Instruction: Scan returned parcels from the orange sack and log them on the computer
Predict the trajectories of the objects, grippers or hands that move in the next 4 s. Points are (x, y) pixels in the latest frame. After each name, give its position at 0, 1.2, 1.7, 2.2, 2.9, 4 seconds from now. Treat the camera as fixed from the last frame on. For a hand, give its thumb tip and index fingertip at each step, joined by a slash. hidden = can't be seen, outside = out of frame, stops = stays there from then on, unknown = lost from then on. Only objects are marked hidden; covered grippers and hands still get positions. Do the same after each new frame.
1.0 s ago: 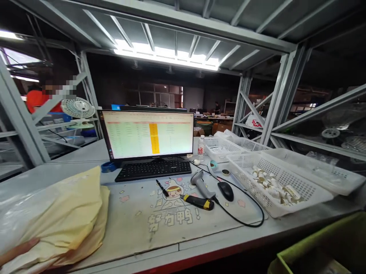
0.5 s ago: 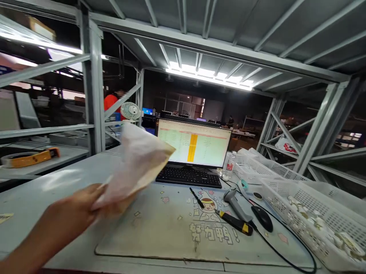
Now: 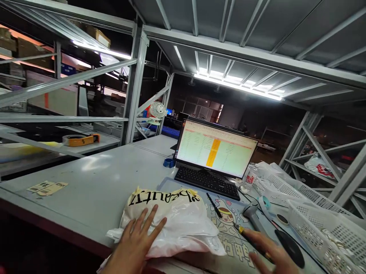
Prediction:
yellow and white plastic mailer parcels: (166, 222) (156, 209) (151, 217) (153, 214) (147, 212) (131, 211)
grey handheld barcode scanner: (254, 218) (259, 218) (259, 219) (251, 214) (237, 206) (251, 214)
left hand: (130, 252)/(165, 219) (189, 250)/(194, 222) (179, 249)/(197, 235) (179, 247)/(198, 232) (170, 210)/(177, 203) (157, 201)/(154, 191)

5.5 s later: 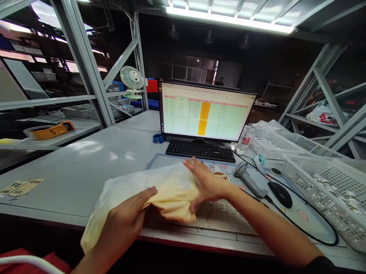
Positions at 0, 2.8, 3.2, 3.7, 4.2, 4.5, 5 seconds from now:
left hand: (144, 204)/(157, 191) (149, 170)/(149, 174) (149, 170)/(148, 172) (147, 170)/(147, 172) (147, 170)/(147, 172) (147, 169)/(147, 172) (171, 159)/(170, 159)

